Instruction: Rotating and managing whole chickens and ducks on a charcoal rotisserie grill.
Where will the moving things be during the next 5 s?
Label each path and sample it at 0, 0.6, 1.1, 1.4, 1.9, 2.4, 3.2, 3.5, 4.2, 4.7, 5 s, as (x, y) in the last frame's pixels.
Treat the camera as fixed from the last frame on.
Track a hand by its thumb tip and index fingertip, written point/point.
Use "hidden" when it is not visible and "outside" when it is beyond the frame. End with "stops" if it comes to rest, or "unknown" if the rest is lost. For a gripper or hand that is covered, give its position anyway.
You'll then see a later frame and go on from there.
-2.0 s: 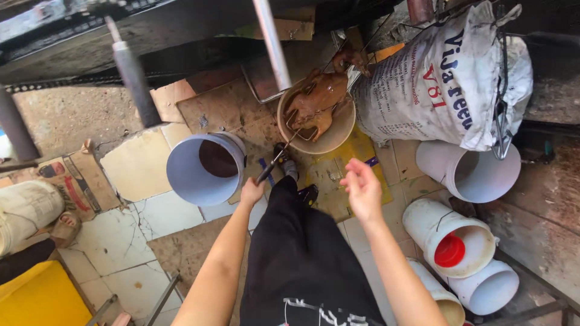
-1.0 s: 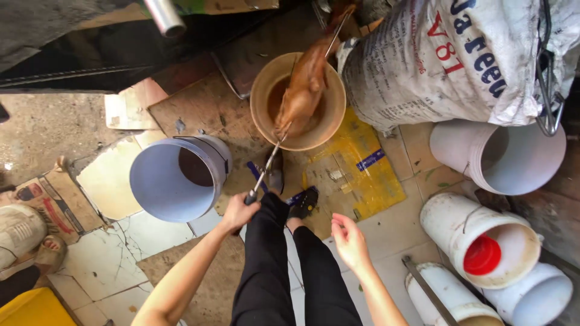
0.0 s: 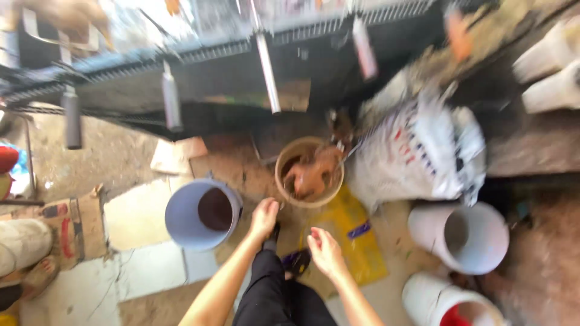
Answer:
roasted duck on orange-handled spit: hidden outside outside outside outside outside outside (383, 8) (334, 28) (304, 44) (309, 60)
left hand: (274, 204)/(273, 198) (306, 170)/(302, 164) (287, 174)/(285, 173) (310, 189)/(301, 186) (344, 183)/(332, 179) (427, 221)/(426, 206) (390, 264)/(393, 229) (384, 246)/(386, 243) (369, 226)/(365, 238) (364, 228)/(356, 238) (364, 228)/(355, 237)
right hand: (309, 236)/(312, 227) (376, 189)/(342, 165) (439, 67)/(448, 57) (423, 70)/(437, 56) (427, 59)/(434, 62) (406, 212)/(402, 213) (374, 246)/(378, 246) (368, 243)/(374, 224) (349, 82)/(363, 60) (331, 73)/(344, 76) (328, 73)/(335, 76)

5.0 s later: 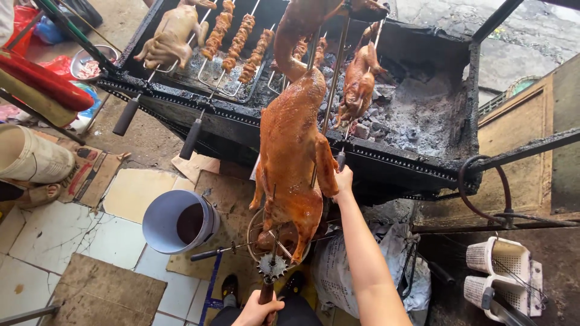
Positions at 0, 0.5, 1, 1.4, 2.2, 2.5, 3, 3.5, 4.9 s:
roasted duck on orange-handled spit: (293, 154) (289, 151) (289, 154) (286, 143) (291, 146) (303, 149) (303, 174) (283, 169) (322, 173)
roasted duck on dark-brown-handled spit: (359, 83) (422, 82) (434, 92) (432, 107) (447, 89) stops
left hand: (282, 301)/(271, 304) (282, 303)/(271, 306) (282, 303)/(272, 308) (279, 299)/(268, 304) (265, 310)/(252, 316) (251, 289)/(257, 305) (252, 281)/(260, 302) (252, 286)/(273, 296) (271, 304)/outside
right hand: (327, 163)/(333, 167) (383, 189)/(383, 187) (402, 175)/(405, 178) (404, 196)/(418, 195) (376, 232)/(395, 230) (258, 300)/(268, 285) (241, 306)/(253, 289) (257, 310)/(263, 295) (258, 311)/(273, 297)

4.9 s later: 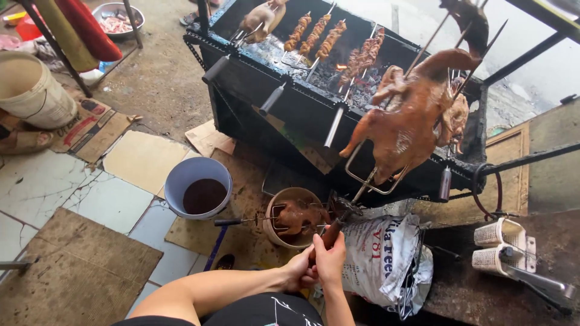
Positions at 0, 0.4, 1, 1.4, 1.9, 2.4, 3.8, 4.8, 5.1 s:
roasted duck on orange-handled spit: (410, 118) (403, 110) (387, 151) (413, 88) (407, 97) (399, 80) (395, 76) stops
pale raw duck on spit: (263, 20) (263, 20) (263, 20) (263, 20) (263, 20) (263, 20) outside (387, 21) (380, 21)
steel-handled spit of meat pieces: (362, 57) (362, 57) (362, 57) (362, 57) (362, 57) (362, 57) (362, 57) (355, 53) (342, 6)
left hand: (313, 241)/(310, 264) (318, 239)/(321, 262) (258, 227)/(264, 234) (220, 206)/(226, 211) (192, 167)/(198, 170) (209, 165)/(215, 168) (210, 147)/(218, 148) (337, 133)/(332, 139) (296, 74)/(289, 78)
right hand: (318, 234)/(328, 226) (326, 231)/(335, 225) (346, 260)/(347, 266) (377, 179)/(381, 186) (381, 162)/(382, 163) (378, 146)/(386, 148) (207, 75)/(229, 72) (346, 163)/(347, 164) (353, 129)/(352, 130)

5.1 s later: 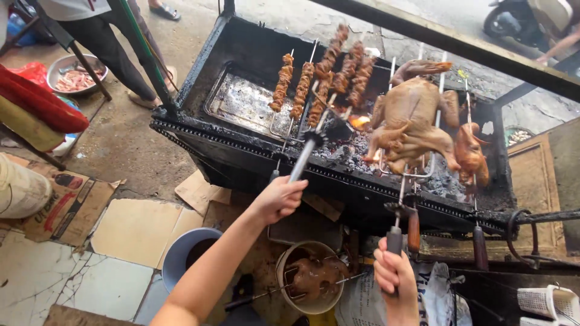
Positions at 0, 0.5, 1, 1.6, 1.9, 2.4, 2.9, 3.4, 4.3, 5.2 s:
pale raw duck on spit: (410, 122) (359, 117) (351, 112) (353, 110) (353, 110) (353, 110) (353, 110) (353, 110) (353, 110) (355, 102)
steel-handled spit of meat pieces: (346, 71) (253, 50) (250, 45) (248, 42) (243, 53) (235, 59) (242, 57) stops
black-handled spit of meat pieces: (302, 90) (302, 90) (302, 90) (302, 90) (302, 90) (302, 90) (302, 90) (302, 90) (302, 90) (297, 60)
left hand: (305, 182)/(296, 185) (224, 170)/(216, 176) (219, 162)/(213, 167) (230, 152)/(223, 157) (227, 160)/(220, 163) (204, 165)/(195, 168) (206, 170)/(190, 162) (260, 236)/(251, 225) (247, 193)/(259, 200) (262, 165)/(256, 164)
right hand: (388, 252)/(385, 247) (345, 208)/(355, 201) (338, 205)/(339, 208) (358, 239)/(354, 241) (355, 237)/(351, 236) (354, 254)/(351, 255) (335, 254)/(332, 256) (331, 261)/(328, 263) (336, 235)/(339, 231) (335, 194)/(338, 196)

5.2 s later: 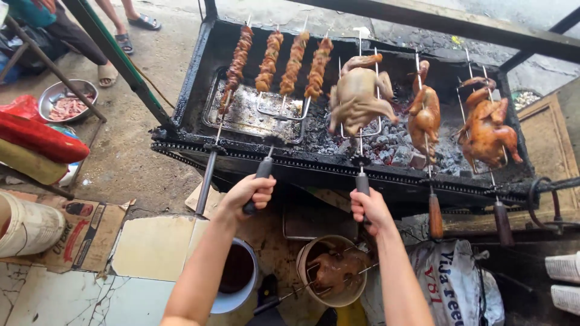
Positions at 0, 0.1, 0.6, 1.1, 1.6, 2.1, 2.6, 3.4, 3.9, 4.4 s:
glazed duck on black-handled spit: (340, 270) (340, 270) (340, 270) (340, 270) (340, 270) (340, 270) (340, 270) (334, 256) (356, 256) outside
pale raw duck on spit: (359, 98) (355, 91) (298, 90) (300, 93) (307, 100) stops
black-handled spit of meat pieces: (293, 63) (283, 46) (241, 49) (260, 62) (354, 82) (372, 104) hidden hidden hidden (400, 134)
left hand: (275, 180)/(269, 180) (265, 187)/(259, 187) (233, 211)/(227, 208) (250, 220)/(239, 219) (341, 180)/(334, 180) (369, 199)/(359, 201) (287, 241)/(281, 248) (251, 287)/(243, 300) (303, 317)/outside outside
right hand: (352, 196)/(355, 197) (342, 197)/(344, 196) (284, 183)/(287, 183) (280, 178)/(271, 187) (370, 299)/(359, 299) outside outside (265, 293)/(276, 298) (306, 317)/(306, 317) outside

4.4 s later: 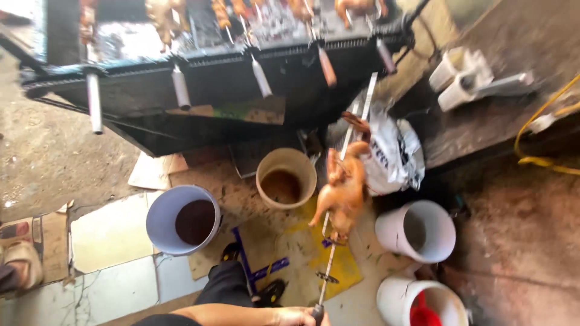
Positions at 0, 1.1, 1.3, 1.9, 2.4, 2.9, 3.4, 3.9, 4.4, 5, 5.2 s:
glazed duck on black-handled spit: (344, 190) (353, 36) (338, 43) (320, 49) (319, 40) (319, 42) (312, 42) stops
left hand: (323, 312)/(333, 302) (349, 223)/(349, 223) (366, 243)/(366, 240) (346, 229)/(344, 237) (341, 223)/(339, 232) stops
right hand: (316, 289)/(319, 286) (343, 196)/(346, 201) (347, 201)/(351, 203) (335, 216)/(336, 208) (330, 208)/(331, 201) (330, 208)/(332, 201) (329, 207)/(336, 204) (327, 209)/(332, 203) stops

